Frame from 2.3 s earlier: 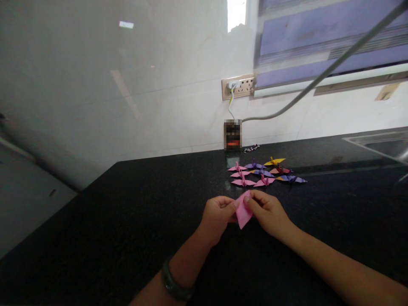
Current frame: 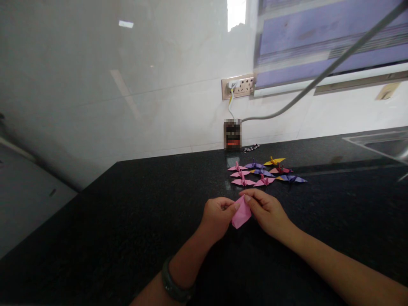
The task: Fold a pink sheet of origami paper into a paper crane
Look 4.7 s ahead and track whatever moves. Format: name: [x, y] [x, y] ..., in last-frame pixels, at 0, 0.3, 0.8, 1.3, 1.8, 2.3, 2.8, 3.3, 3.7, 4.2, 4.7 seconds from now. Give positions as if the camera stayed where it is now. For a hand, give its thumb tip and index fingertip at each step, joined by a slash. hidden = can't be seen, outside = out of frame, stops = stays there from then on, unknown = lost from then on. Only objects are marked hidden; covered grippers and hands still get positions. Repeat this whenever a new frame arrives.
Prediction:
pink origami paper: [241, 213] [240, 215] [235, 198] [228, 202] [234, 214] [233, 213] [233, 210] [234, 211] [234, 211] [234, 205] [235, 206]
left hand: [240, 205]/[240, 209] [239, 204]/[239, 209] [238, 203]/[232, 187] [228, 196]/[230, 190] [238, 204]/[238, 209] [234, 200]/[237, 207] [236, 202]/[239, 200] [235, 200]/[234, 204] [236, 200]/[235, 205] [242, 207]/[238, 198] [239, 210]/[237, 198]
right hand: [248, 198]/[240, 195] [244, 202]/[240, 200] [244, 197]/[246, 200] [236, 210]/[240, 213] [238, 206]/[238, 205] [240, 204]/[233, 203] [240, 201]/[236, 202] [240, 202]/[237, 206] [239, 203]/[238, 208] [242, 199]/[240, 205] [242, 199]/[236, 199]

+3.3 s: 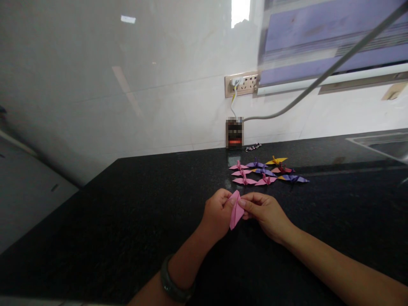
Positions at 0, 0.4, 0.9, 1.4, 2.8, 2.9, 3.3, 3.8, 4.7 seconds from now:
left hand: [237, 199]/[236, 203] [238, 198]/[237, 204] [244, 206]/[240, 197] [240, 208]/[238, 197] [237, 203]/[234, 190] [236, 203]/[235, 193] [236, 204]/[236, 191] [237, 206]/[241, 202] [241, 206]/[240, 202]
right hand: [242, 201]/[239, 205] [241, 201]/[240, 207] [244, 197]/[242, 204] [244, 197]/[238, 197] [243, 201]/[241, 201] [243, 201]/[241, 202] [248, 207]/[244, 198] [250, 210]/[244, 210] [245, 201]/[243, 205]

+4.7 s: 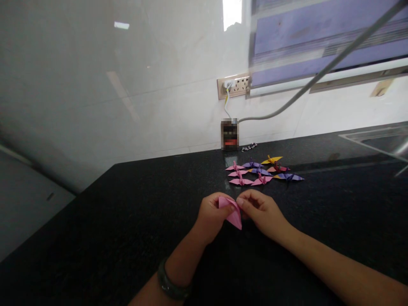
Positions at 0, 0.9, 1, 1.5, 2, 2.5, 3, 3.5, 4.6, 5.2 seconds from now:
pink origami paper: [232, 212] [229, 210] [229, 210] [231, 211] [227, 207] [230, 206] [230, 203] [230, 204] [232, 206] [232, 208]
left hand: [235, 207]/[235, 203] [230, 197]/[232, 203] [231, 197]/[232, 203] [231, 198]/[233, 203] [225, 196]/[228, 201] [231, 197]/[233, 197] [236, 206]/[236, 196] [238, 207]/[238, 203] [236, 207]/[240, 198] [237, 209]/[242, 198]

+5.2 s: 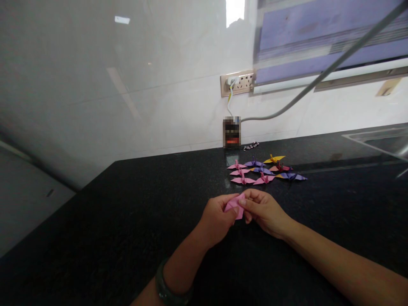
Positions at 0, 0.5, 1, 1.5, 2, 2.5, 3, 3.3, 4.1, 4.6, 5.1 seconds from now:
pink origami paper: [235, 207] [235, 207] [233, 202] [234, 203] [236, 205] [234, 195] [241, 212] [241, 208] [242, 211] stops
left hand: [240, 208]/[245, 197] [242, 209]/[247, 198] [239, 207]/[236, 190] [239, 208]/[234, 191] [238, 214]/[236, 194] [235, 199]/[227, 186] [237, 198]/[242, 203] [235, 198]/[241, 198] [238, 199]/[241, 204] [239, 199]/[240, 206] [238, 200]/[241, 209]
right hand: [241, 201]/[241, 204] [242, 200]/[246, 205] [239, 201]/[242, 201] [238, 204]/[243, 208] [252, 184]/[253, 192] [244, 197]/[247, 201] [240, 201]/[240, 198] [244, 198]/[242, 202] [243, 200]/[241, 202] stops

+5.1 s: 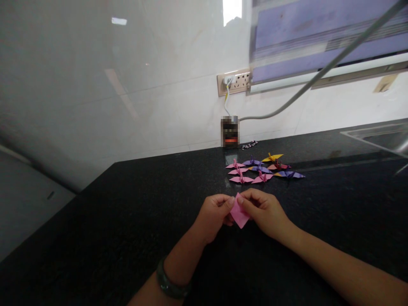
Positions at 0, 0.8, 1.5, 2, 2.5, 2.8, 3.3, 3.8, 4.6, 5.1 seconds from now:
pink origami paper: [239, 211] [238, 211] [240, 215] [243, 215] [243, 211] [244, 210] [245, 206] [246, 203] [250, 194] [242, 211]
left hand: [235, 199]/[239, 208] [236, 200]/[237, 208] [235, 202]/[237, 209] [237, 204]/[238, 212] [242, 210]/[248, 203] [238, 202]/[244, 201] [237, 199]/[240, 208] [246, 214]/[246, 203] [246, 215]/[247, 213] [239, 203]/[244, 208]
right hand: [240, 199]/[238, 204] [241, 200]/[237, 204] [240, 200]/[237, 203] [243, 196]/[242, 207] [245, 195]/[242, 200] [246, 194]/[243, 198] [250, 193]/[246, 195] [255, 194]/[250, 192] [259, 185]/[256, 186] [243, 197]/[238, 195]

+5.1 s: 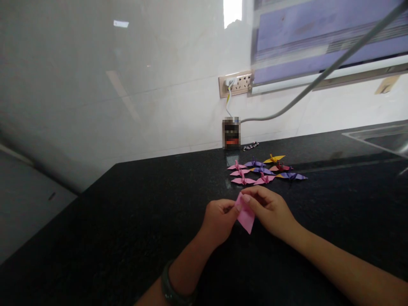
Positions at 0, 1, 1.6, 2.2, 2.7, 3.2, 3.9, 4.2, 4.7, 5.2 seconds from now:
pink origami paper: [245, 212] [237, 204] [234, 200] [240, 208] [243, 210] [244, 210] [237, 204] [240, 198] [240, 206] [239, 206]
left hand: [242, 205]/[247, 210] [231, 199]/[235, 208] [232, 196]/[232, 197] [237, 201]/[238, 203] [234, 199]/[234, 195] [232, 197]/[236, 197] [233, 196]/[230, 199] [232, 198]/[229, 199] [239, 200]/[239, 201] [239, 201]/[239, 203]
right hand: [246, 199]/[241, 197] [241, 204]/[242, 210] [247, 193]/[243, 197] [240, 202]/[237, 204] [241, 204]/[243, 209] [242, 201]/[244, 208] [240, 208]/[240, 207] [245, 197]/[244, 199] [242, 203]/[241, 204] [245, 197]/[240, 200]

